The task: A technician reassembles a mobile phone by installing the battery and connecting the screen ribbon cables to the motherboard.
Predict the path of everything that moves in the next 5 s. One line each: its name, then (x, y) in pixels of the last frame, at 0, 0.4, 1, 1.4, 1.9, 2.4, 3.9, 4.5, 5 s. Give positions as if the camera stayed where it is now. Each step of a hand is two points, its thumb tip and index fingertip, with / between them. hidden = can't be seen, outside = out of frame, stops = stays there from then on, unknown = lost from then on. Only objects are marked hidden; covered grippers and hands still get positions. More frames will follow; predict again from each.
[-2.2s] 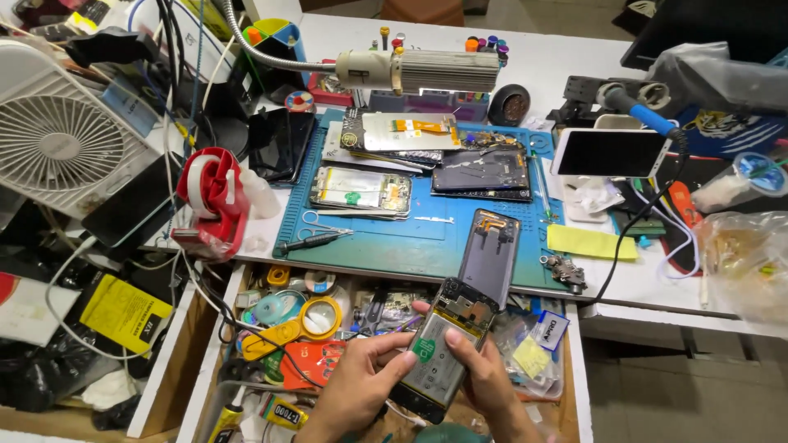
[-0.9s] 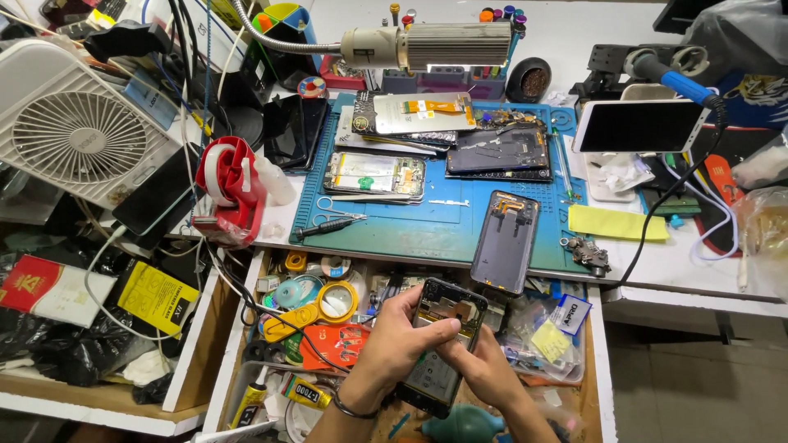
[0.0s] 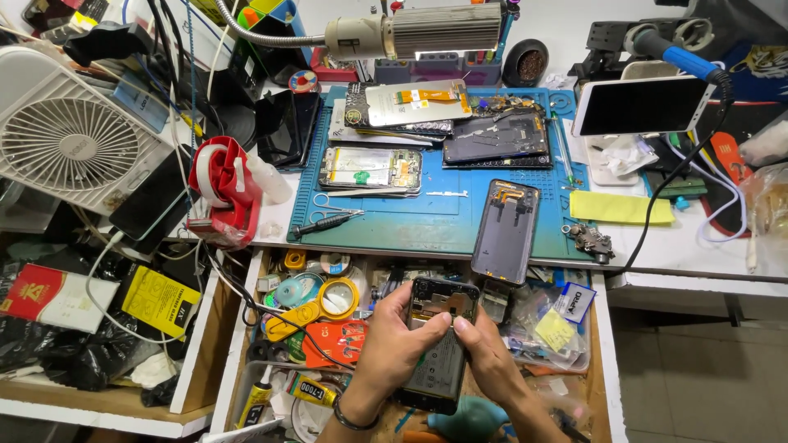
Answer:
left hand: (449, 311)/(448, 300) (447, 310)/(448, 288) (451, 303)/(439, 279) (454, 305)/(453, 283) (451, 310)/(451, 297) (446, 315)/(448, 292) (445, 325)/(445, 316) (442, 321)/(435, 294) (445, 322)/(391, 254)
right hand: (458, 319)/(438, 301) (458, 314)/(440, 305) (458, 310)/(442, 302) (461, 314)/(442, 303) (458, 319)/(441, 303) (455, 326)/(438, 310) (441, 344)/(434, 316) (441, 345)/(432, 308) (437, 347)/(426, 317)

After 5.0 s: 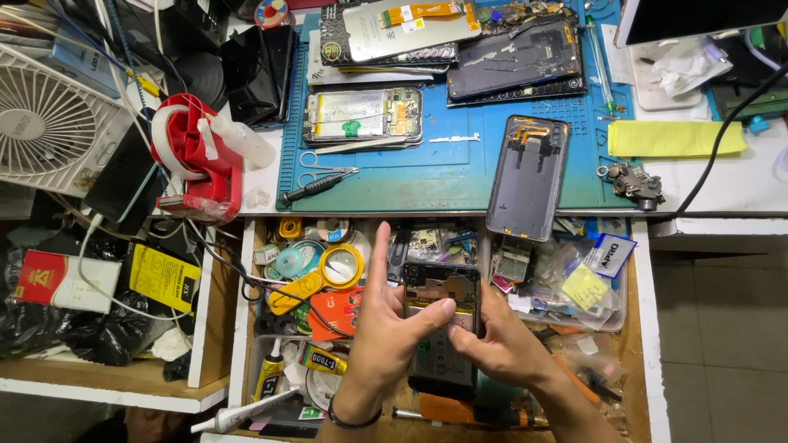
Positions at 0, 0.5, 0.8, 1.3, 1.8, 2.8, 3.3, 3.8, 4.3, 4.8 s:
opened phone with exposed battery: (442, 329) (447, 322) (460, 286) (451, 296) (453, 293) (452, 295) (455, 294) (481, 259) (516, 243) (524, 246)
thin white cable with white plug: hidden hidden (454, 362) (454, 362) (454, 362) (454, 362) (454, 362) (454, 362) (460, 363) (446, 322)
left hand: (453, 302)/(388, 222) (453, 290)/(398, 210) (465, 254)/(414, 182) (455, 262)/(404, 195) (451, 259)/(395, 195) (457, 265)/(396, 195) (446, 269)/(380, 195) (272, 354)/(267, 301) (441, 357)/(451, 353) (436, 343)/(448, 327)
right hand: (447, 325)/(435, 288) (464, 298)/(447, 271) (480, 266)/(495, 229) (470, 279)/(495, 239) (471, 270)/(484, 232) (471, 269)/(472, 235) (476, 266)/(472, 244) (490, 266)/(536, 194) (526, 258)/(517, 230) (526, 264)/(527, 217)

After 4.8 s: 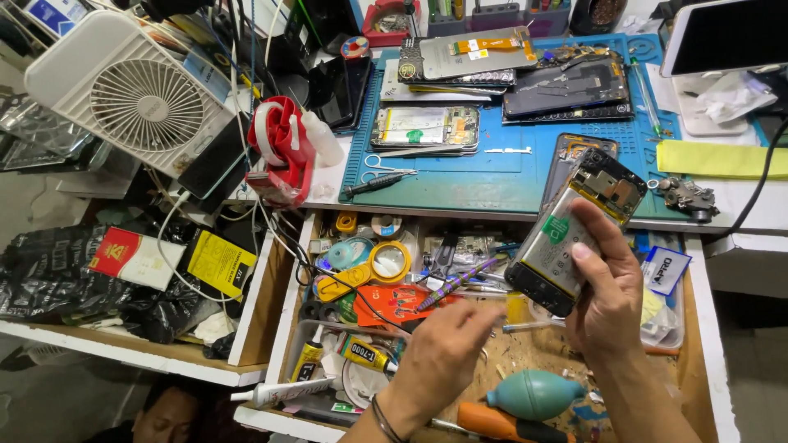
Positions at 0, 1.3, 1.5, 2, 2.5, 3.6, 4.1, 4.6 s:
opened phone with exposed battery: (576, 234) (643, 227) (649, 223) (562, 234) (509, 198) (521, 214) (514, 216) (514, 217)
white charging cable with grey plug: (183, 197) (183, 197) (183, 197) (165, 210) (177, 204) (464, 255) (464, 252) (459, 249)
thin white cable with white plug: (490, 319) (490, 294) (491, 316) (493, 370) stops
left hand: (482, 329)/(496, 313) (485, 310)/(489, 295) (487, 351)/(508, 320) (176, 210)/(168, 190) (184, 195)/(185, 196) (463, 267)/(459, 248) (456, 261)/(450, 244) (449, 259)/(446, 242)
right hand: (578, 249)/(579, 208) (655, 238)/(675, 199) (657, 240)/(684, 193) (562, 256)/(589, 200) (503, 213)/(529, 164) (520, 223)/(543, 181) (514, 226)/(534, 188) (515, 226)/(534, 187)

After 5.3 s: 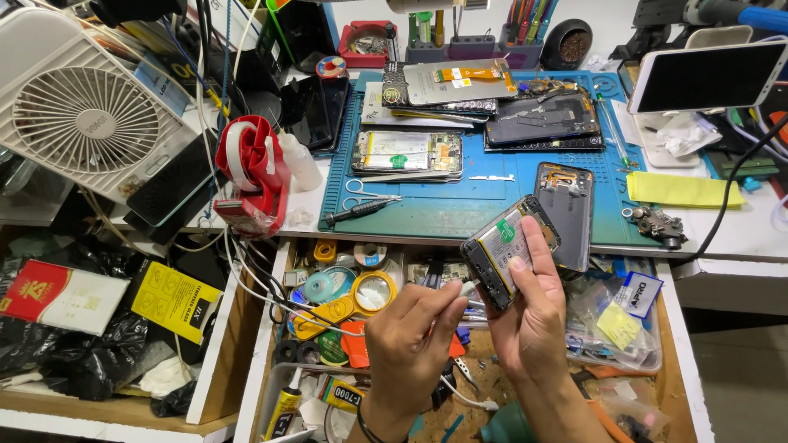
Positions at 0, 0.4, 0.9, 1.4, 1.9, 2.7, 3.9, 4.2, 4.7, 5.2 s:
opened phone with exposed battery: (511, 250) (509, 249) (531, 239) (516, 234) (511, 235) (528, 235) (526, 242) (535, 234) (526, 244) (516, 246)
white charging cable with grey plug: (467, 288) (462, 291) (455, 294) (452, 297) (450, 300) (465, 295) (474, 294) (467, 297) stops
left hand: (463, 301)/(459, 284) (460, 299)/(455, 303) (455, 297)/(456, 315) (454, 295)/(457, 315) (455, 295)/(456, 317) (463, 311)/(457, 297) (475, 309)/(466, 296) (470, 310)/(462, 297) (474, 310)/(469, 298) (474, 311)/(475, 292)
right hand: (514, 261)/(526, 219) (512, 262)/(527, 219) (513, 265)/(543, 211) (502, 261)/(523, 210) (498, 262)/(518, 211) (524, 255)/(549, 202) (526, 257)/(541, 208) (521, 260)/(545, 205) (529, 257)/(549, 205) (518, 252)/(545, 206)

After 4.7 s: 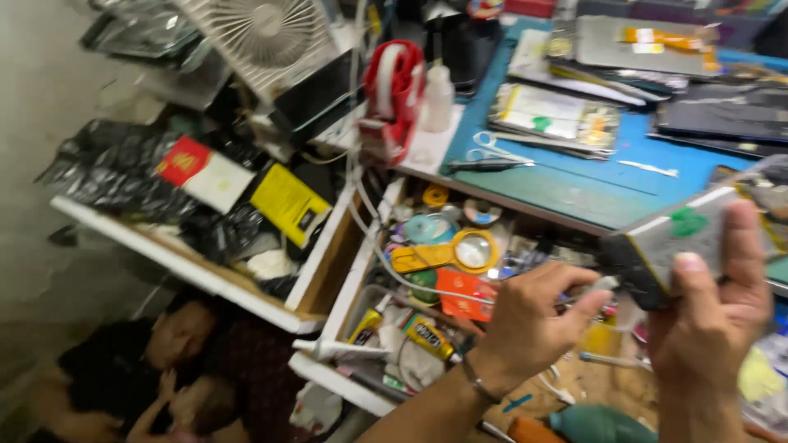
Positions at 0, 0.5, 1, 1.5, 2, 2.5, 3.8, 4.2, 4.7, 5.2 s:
opened phone with exposed battery: (683, 244) (666, 243) (638, 251) (649, 247) (684, 233) (679, 230) (720, 260) (728, 263) (730, 251) (707, 268)
white charging cable with grey plug: (603, 284) (596, 281) (601, 287) (602, 288) (589, 288) (586, 286) (600, 308) (613, 304) (552, 312) (502, 319)
left hand: (602, 294)/(598, 280) (602, 295)/(607, 276) (600, 293)/(597, 304) (600, 293)/(598, 303) (596, 287)/(588, 302) (592, 287)/(588, 300) (623, 316)/(615, 336) (628, 304)/(594, 328) unknown
right hand: (683, 259)/(736, 208) (671, 250)/(723, 208) (650, 259)/(664, 219) (656, 260)/(683, 215) (654, 258)/(710, 206) (643, 259)/(697, 206) (711, 262)/(705, 212) (755, 271)/(730, 222) (723, 239)/(663, 211) (725, 269)/(658, 237)

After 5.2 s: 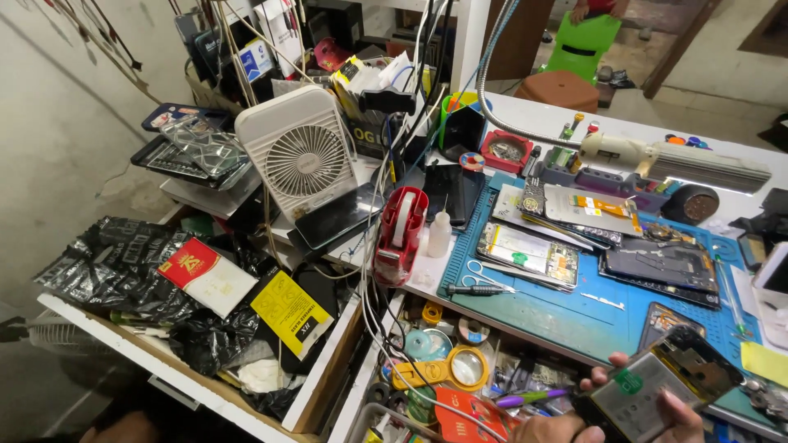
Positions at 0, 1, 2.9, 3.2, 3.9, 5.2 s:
opened phone with exposed battery: (656, 388) (593, 381) hidden (647, 379) (650, 385) (598, 370)
white charging cable with grey plug: (499, 436) (481, 421) hidden (487, 418) (561, 400) (537, 404)
left hand: (601, 424)/outside (576, 397)/(580, 394) unknown
right hand: (669, 389)/(615, 358) (625, 372)/(622, 367) unknown

